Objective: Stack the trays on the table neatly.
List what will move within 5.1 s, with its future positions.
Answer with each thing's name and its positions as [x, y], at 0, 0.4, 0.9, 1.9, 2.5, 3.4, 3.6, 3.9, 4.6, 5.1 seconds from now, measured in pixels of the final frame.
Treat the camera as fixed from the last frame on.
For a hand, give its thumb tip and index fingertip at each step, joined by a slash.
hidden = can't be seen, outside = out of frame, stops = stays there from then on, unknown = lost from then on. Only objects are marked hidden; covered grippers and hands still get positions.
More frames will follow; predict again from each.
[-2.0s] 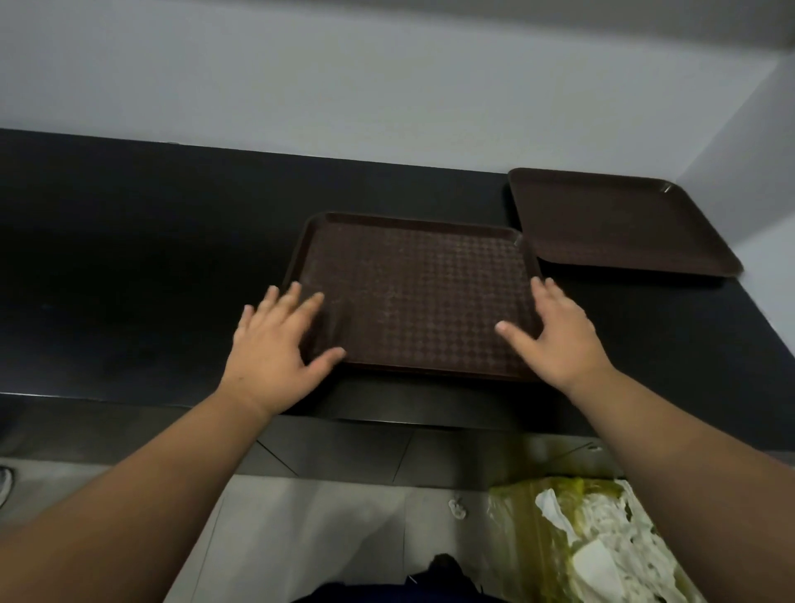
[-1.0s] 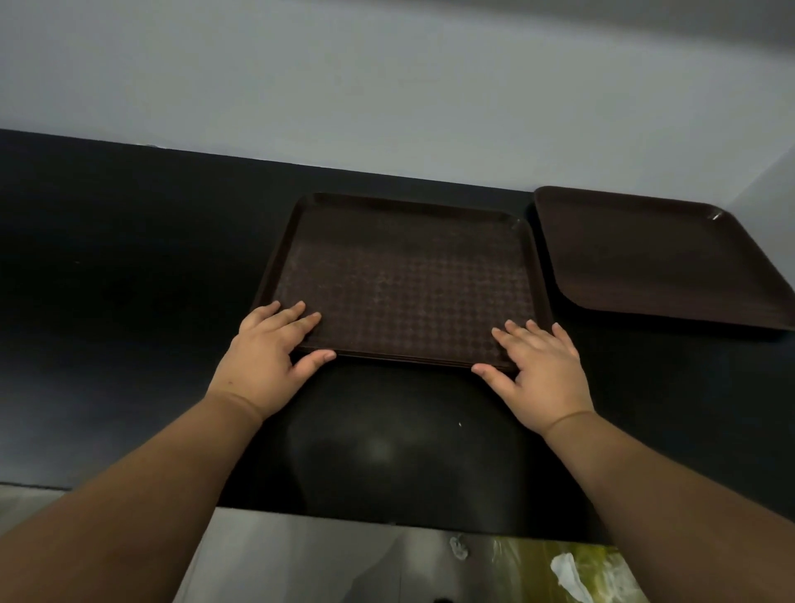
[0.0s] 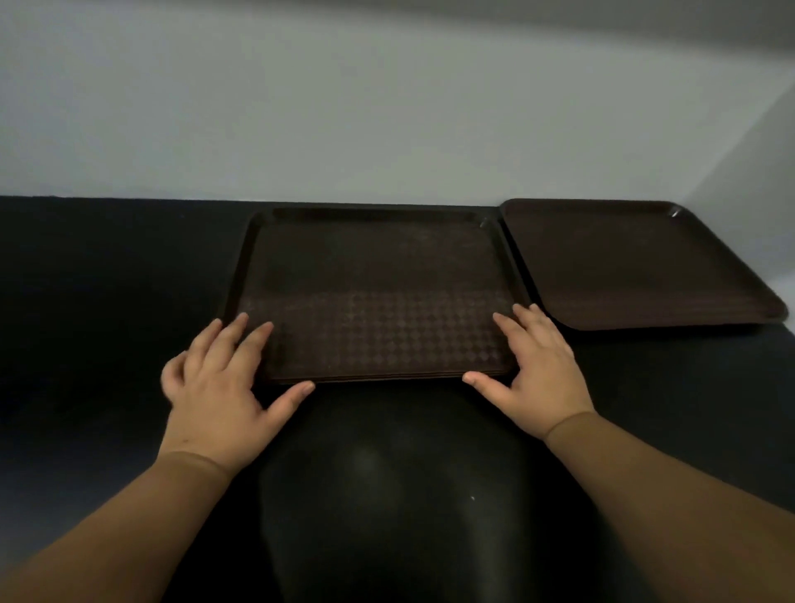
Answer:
brown plastic tray: [631, 264] [631, 264] [631, 264] [642, 272] [509, 247] [376, 290] [377, 290] [378, 290] [378, 285] [428, 286]
left hand: [305, 384]/[266, 330] [323, 380]/[275, 334] [633, 392]/[622, 343] [585, 319]/[546, 286] [385, 308]/[387, 273] [210, 358]/[187, 328] [210, 358]/[190, 328] [256, 357]/[219, 330] [280, 361]/[247, 341] [368, 394]/[346, 377]
right hand: [467, 371]/[496, 309] [544, 342]/[593, 306] [683, 322]/[746, 309] [787, 330]/[792, 316] [702, 309]/[700, 287] [536, 354]/[550, 333] [535, 353]/[549, 331] [494, 358]/[529, 322] [488, 353]/[507, 329] [524, 343]/[571, 319]

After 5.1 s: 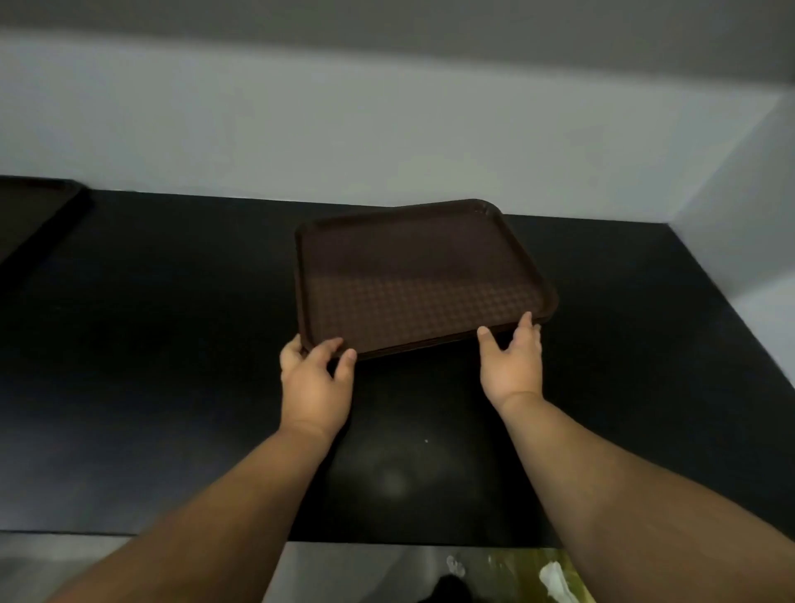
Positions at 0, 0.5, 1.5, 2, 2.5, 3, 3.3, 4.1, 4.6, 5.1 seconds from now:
brown plastic tray: [416, 276] [450, 285] [511, 306] [644, 344] [667, 351] [710, 356] [754, 364] [722, 343] [684, 296] [691, 293]
left hand: [353, 353]/[339, 341] [317, 282]/[290, 270] [416, 328]/[399, 310] [577, 405]/[529, 373] [570, 327]/[569, 291] [623, 363]/[601, 317] [710, 397]/[671, 334] [706, 428]/[658, 341] [653, 362]/[626, 295] [650, 355]/[611, 285]
right hand: [485, 325]/[531, 309] [437, 360]/[490, 349] [592, 381]/[612, 351] [764, 406]/[763, 372] [675, 427]/[652, 400] [768, 458]/[735, 431] outside outside [774, 376]/outside [770, 356]/outside

